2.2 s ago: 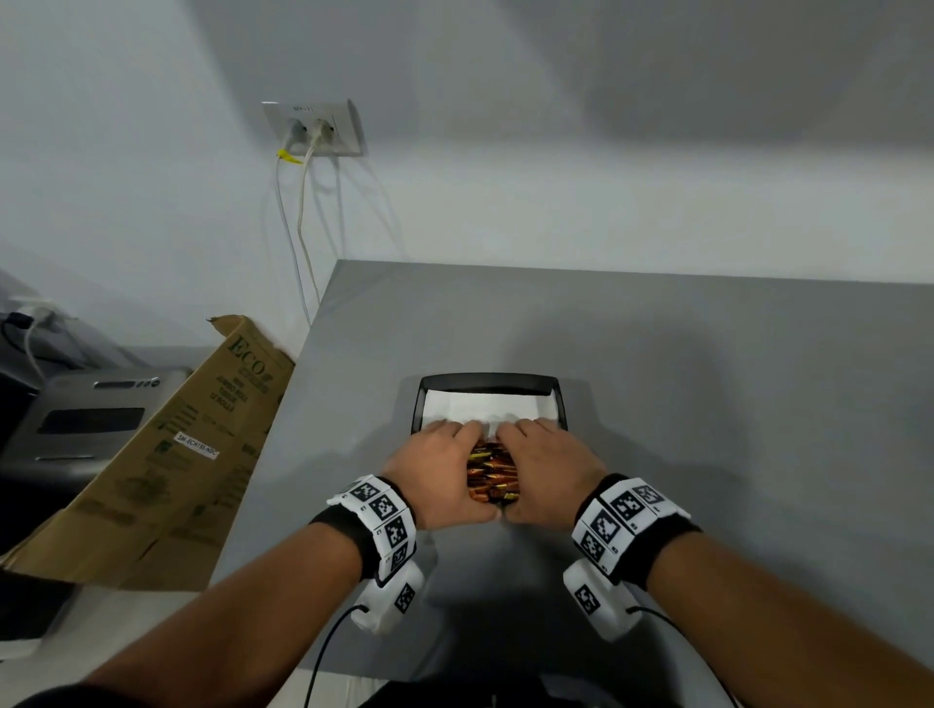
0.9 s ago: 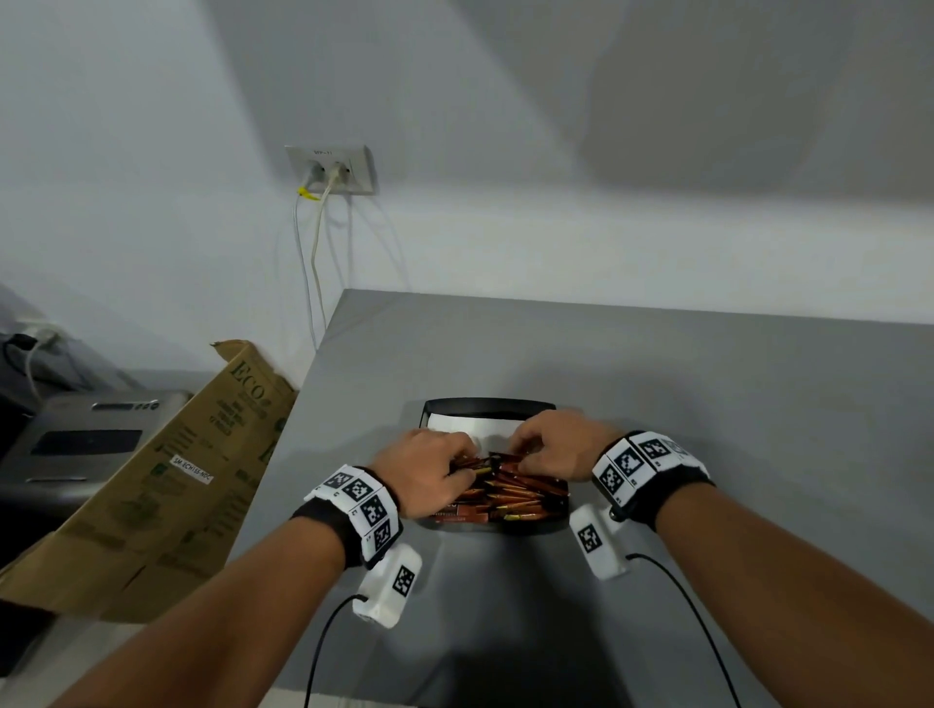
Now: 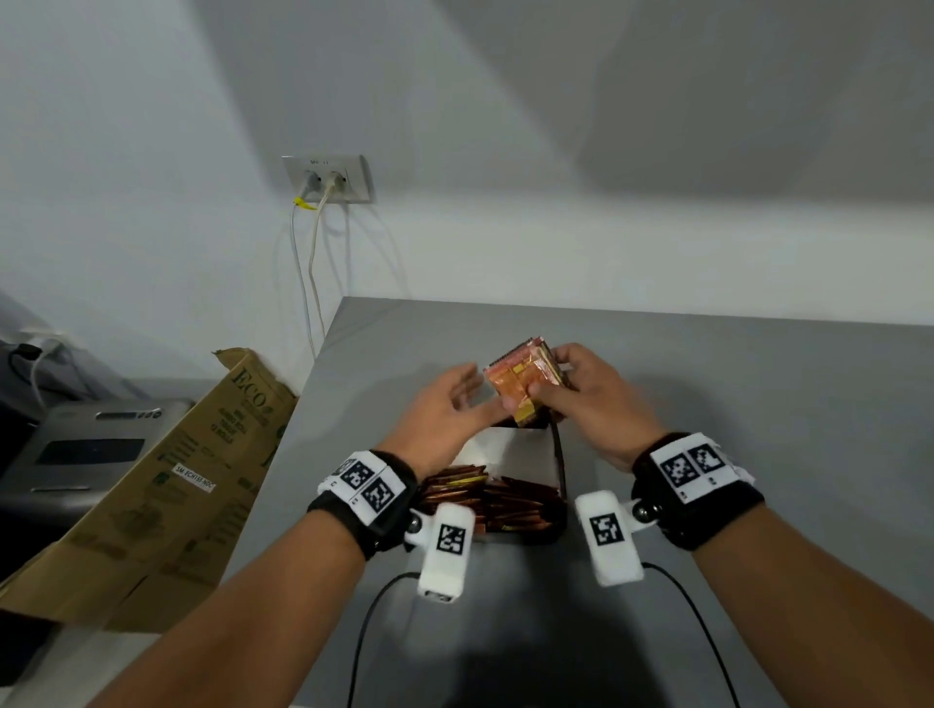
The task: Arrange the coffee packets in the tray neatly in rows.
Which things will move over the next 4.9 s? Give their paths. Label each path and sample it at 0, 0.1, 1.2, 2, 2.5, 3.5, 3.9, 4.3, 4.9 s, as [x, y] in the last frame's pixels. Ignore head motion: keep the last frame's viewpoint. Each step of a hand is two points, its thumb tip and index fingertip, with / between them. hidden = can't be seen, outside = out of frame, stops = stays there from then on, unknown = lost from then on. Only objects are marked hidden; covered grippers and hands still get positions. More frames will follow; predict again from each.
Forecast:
bunch of orange coffee packets: [522, 378] [517, 382] [494, 418] [500, 437] [500, 434] [488, 420] [483, 426] [467, 438] [466, 428]
left hand: [515, 402]/[485, 370] [522, 386]/[522, 376] [528, 404]/[512, 384] [495, 427]/[505, 402] [492, 427]/[498, 404] [500, 426]/[494, 384] [489, 420]/[497, 388] [482, 394]/[483, 399] [464, 414]/[474, 389]
right hand: [529, 385]/[534, 369] [523, 389]/[524, 376] [502, 439]/[498, 392] [517, 441]/[522, 409] [548, 397]/[546, 409] [523, 419]/[518, 410] [546, 391]/[543, 376] [520, 418]/[522, 415] [542, 403]/[531, 386]

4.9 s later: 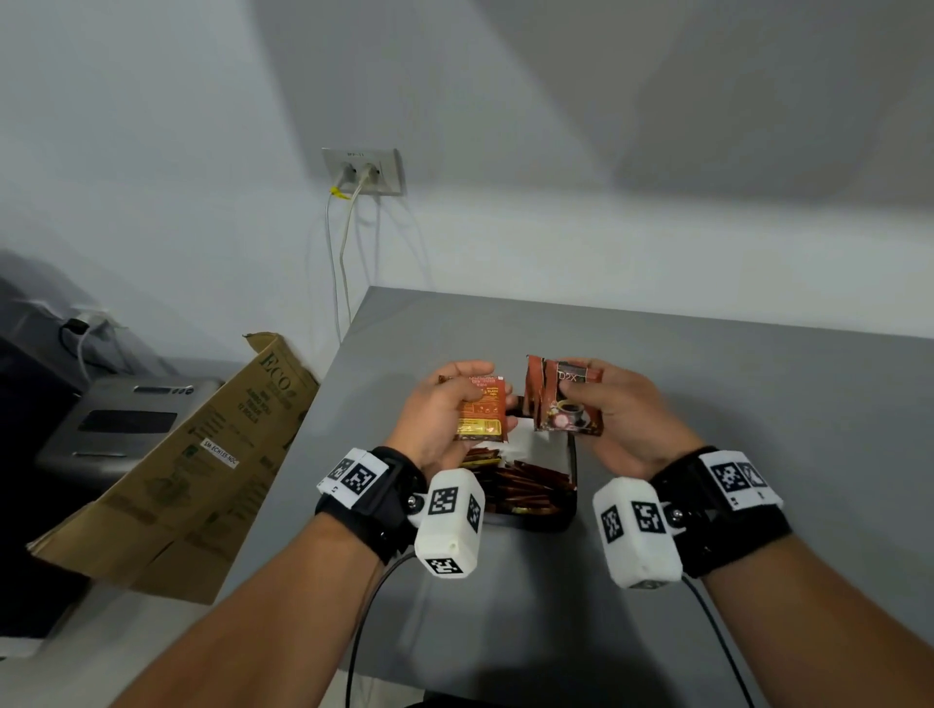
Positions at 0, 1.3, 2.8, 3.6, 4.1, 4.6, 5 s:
bunch of orange coffee packets: [483, 409] [518, 396] [511, 432] [496, 408] [422, 404] [430, 407] [468, 384]
left hand: [481, 395]/[493, 372] [507, 399]/[494, 385] [533, 423]/[544, 404] [523, 418]/[512, 358] [436, 394]/[427, 366] [436, 405]/[433, 371] [490, 403]/[473, 346]
right hand: [557, 388]/[548, 371] [555, 383]/[543, 367] [499, 483]/[486, 377] [519, 393]/[509, 376] [557, 389]/[540, 394] [566, 398]/[549, 399] [491, 375]/[481, 363]

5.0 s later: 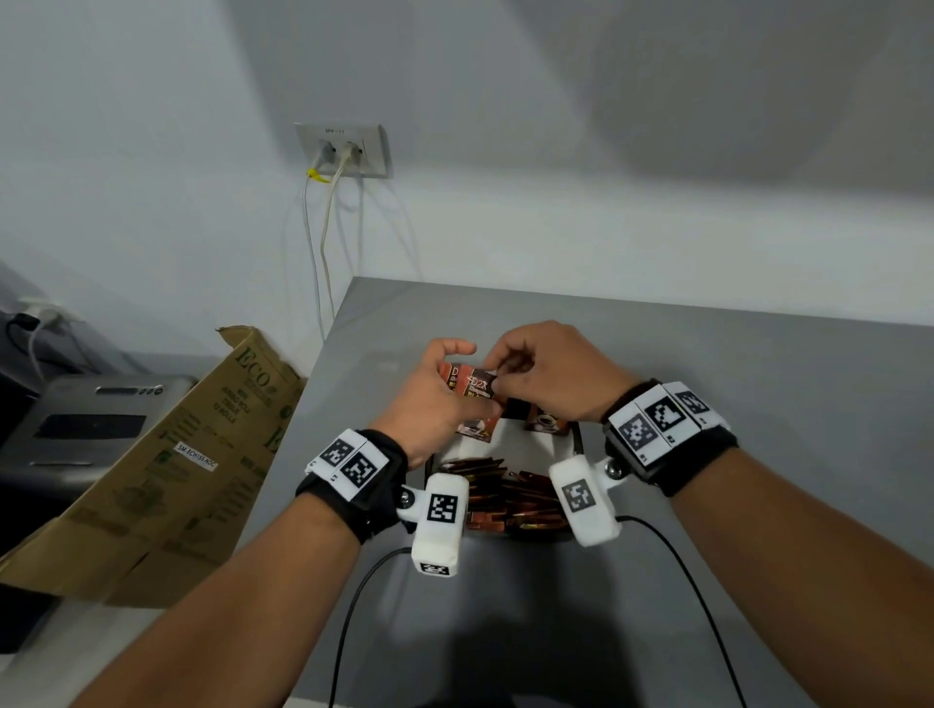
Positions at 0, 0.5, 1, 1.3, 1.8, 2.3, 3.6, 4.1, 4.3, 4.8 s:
bunch of orange coffee packets: [471, 394] [403, 383] [420, 397] [445, 392] hidden hidden hidden hidden hidden hidden
orange and brown coffee packet: hidden hidden hidden hidden [460, 380] [455, 407] stops
orange and brown coffee packet: hidden hidden hidden hidden [388, 382] [375, 393] [381, 400] [433, 392] [490, 372] [506, 411]
left hand: [496, 414]/[475, 351] [431, 391]/[417, 363] [425, 407]/[434, 383] [469, 413]/[455, 365] [429, 381]/[410, 365] [403, 399]/[396, 382] [408, 408]/[403, 391] [448, 410]/[433, 368] [452, 395]/[439, 361] [437, 417]/[434, 402]
right hand: [497, 384]/[486, 372] [524, 388]/[506, 394] [523, 392]/[507, 394] [464, 377]/[453, 365] [481, 367]/[471, 367] [481, 389]/[465, 393] [476, 396]/[465, 396] [450, 380]/[447, 371] [506, 362]/[498, 355] [531, 402]/[520, 400]

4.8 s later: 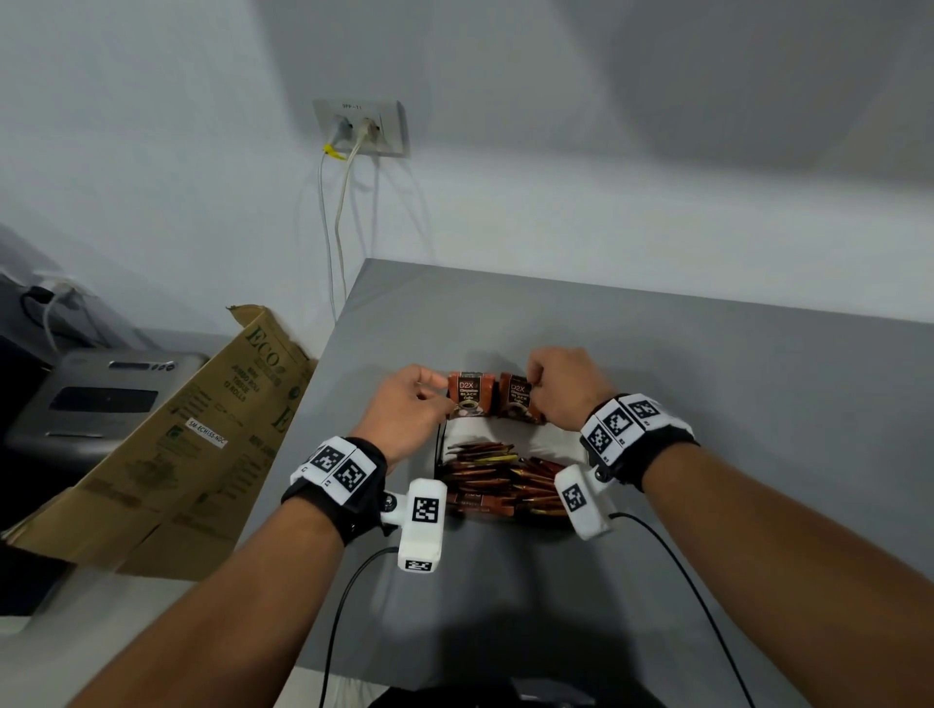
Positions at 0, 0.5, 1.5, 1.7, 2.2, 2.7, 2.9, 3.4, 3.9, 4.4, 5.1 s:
bunch of orange coffee packets: hidden hidden [532, 457] [540, 458] [548, 399] [503, 393] [512, 395] [515, 396] [500, 389] [508, 391] [517, 381]
left hand: [449, 400]/[447, 385] [454, 406]/[454, 391] [484, 444]/[489, 431] [484, 445]/[491, 435] [541, 412]/[528, 392] [537, 398]/[541, 382] [521, 387]/[535, 365] [525, 362]/[531, 366] [511, 389]/[508, 351] [497, 360]/[504, 353] [498, 355]/[501, 365]
right hand: [543, 388]/[532, 386] [523, 379]/[528, 381] [543, 459]/[541, 442] [547, 454]/[543, 443] [563, 402]/[558, 387] [500, 457]/[484, 340] [492, 445]/[489, 344] [530, 392]/[535, 369] [525, 395]/[532, 345] [527, 390]/[515, 372] [518, 370]/[506, 361]

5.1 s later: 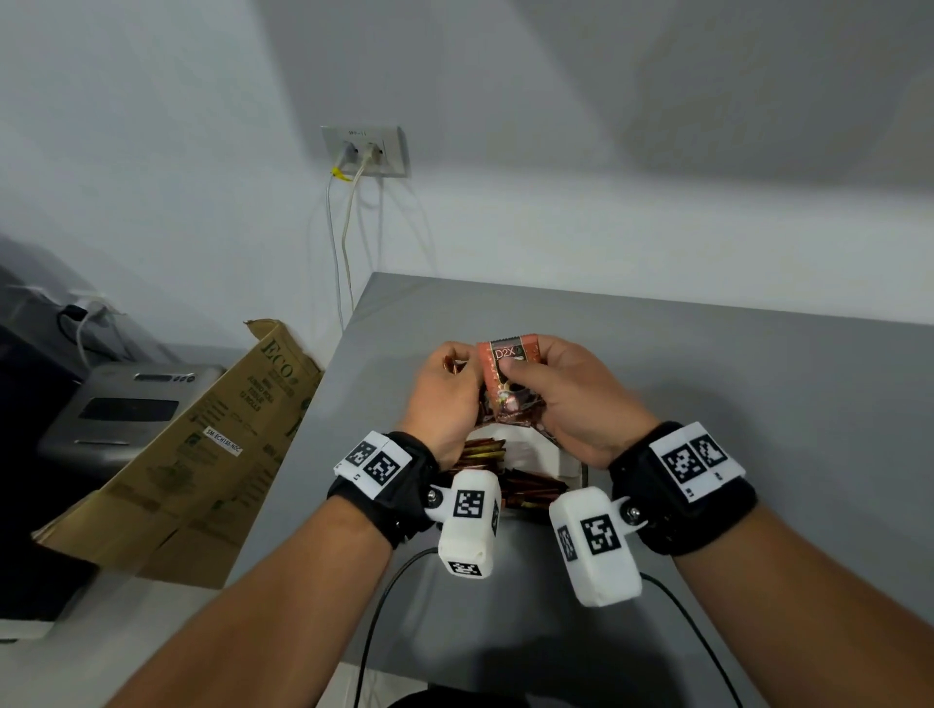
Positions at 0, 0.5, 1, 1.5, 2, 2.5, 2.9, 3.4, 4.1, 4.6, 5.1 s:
bunch of orange coffee packets: [504, 377] [511, 379] [500, 386] [506, 378] [518, 368] [524, 383] [520, 387] [498, 392] [527, 384] [507, 403] [513, 411]
left hand: [487, 354]/[490, 362] [457, 333]/[498, 353] [494, 379]/[480, 347] [493, 380]/[473, 368] [512, 389]/[499, 361] [491, 362]/[498, 363] [462, 326]/[501, 369] [481, 400]/[465, 367] [492, 395]/[489, 364] [517, 391]/[542, 375] [519, 396]/[542, 384]
right hand: [503, 365]/[491, 357] [539, 352]/[530, 344] [518, 388]/[512, 376] [531, 374]/[529, 358] [531, 360]/[521, 350] [535, 375]/[520, 363] [532, 378]/[520, 369] [572, 358]/[559, 351] [545, 391]/[531, 369] [494, 423]/[527, 333] [496, 464]/[477, 370]

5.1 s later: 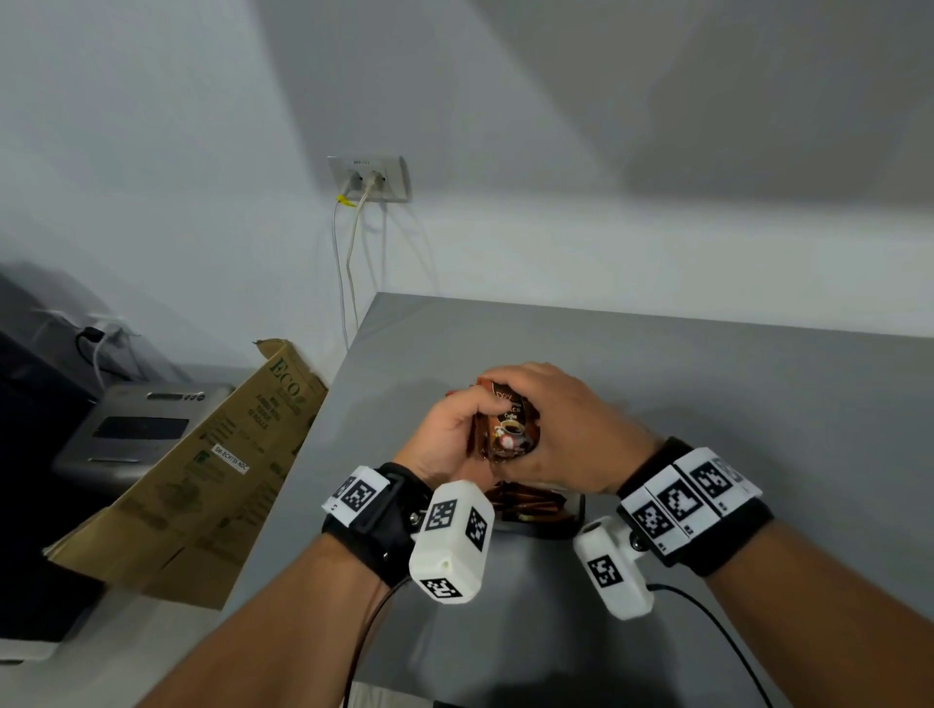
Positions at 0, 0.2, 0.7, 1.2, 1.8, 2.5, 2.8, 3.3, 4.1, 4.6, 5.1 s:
bunch of orange coffee packets: [506, 423] [503, 422] [495, 390] [450, 393] [447, 404] [456, 409] [454, 417] [458, 389] [456, 408] [435, 386] [427, 408]
orange and brown coffee packet: hidden hidden [514, 375] [553, 426] [549, 423] [548, 420] [550, 417] [555, 425] hidden hidden hidden
orange and brown coffee packet: hidden hidden hidden hidden hidden hidden hidden [528, 390] [545, 423] [545, 432] hidden
left hand: [511, 409]/[533, 397] [517, 416]/[530, 394] [530, 397]/[502, 343] [478, 389]/[470, 368] [471, 402]/[468, 379] [475, 421]/[477, 394] [465, 428]/[467, 395] [495, 402]/[481, 372] [473, 425]/[481, 396] [469, 396]/[456, 371] [449, 418]/[447, 398]
right hand: [490, 475]/[472, 384] [481, 485]/[470, 382] [533, 370]/[529, 367] [573, 429]/[562, 422] [572, 414]/[566, 414] [554, 434]/[554, 399] [544, 432]/[554, 389] [543, 385]/[539, 377] [555, 411]/[554, 404] [527, 388]/[520, 386] [519, 409]/[519, 407]

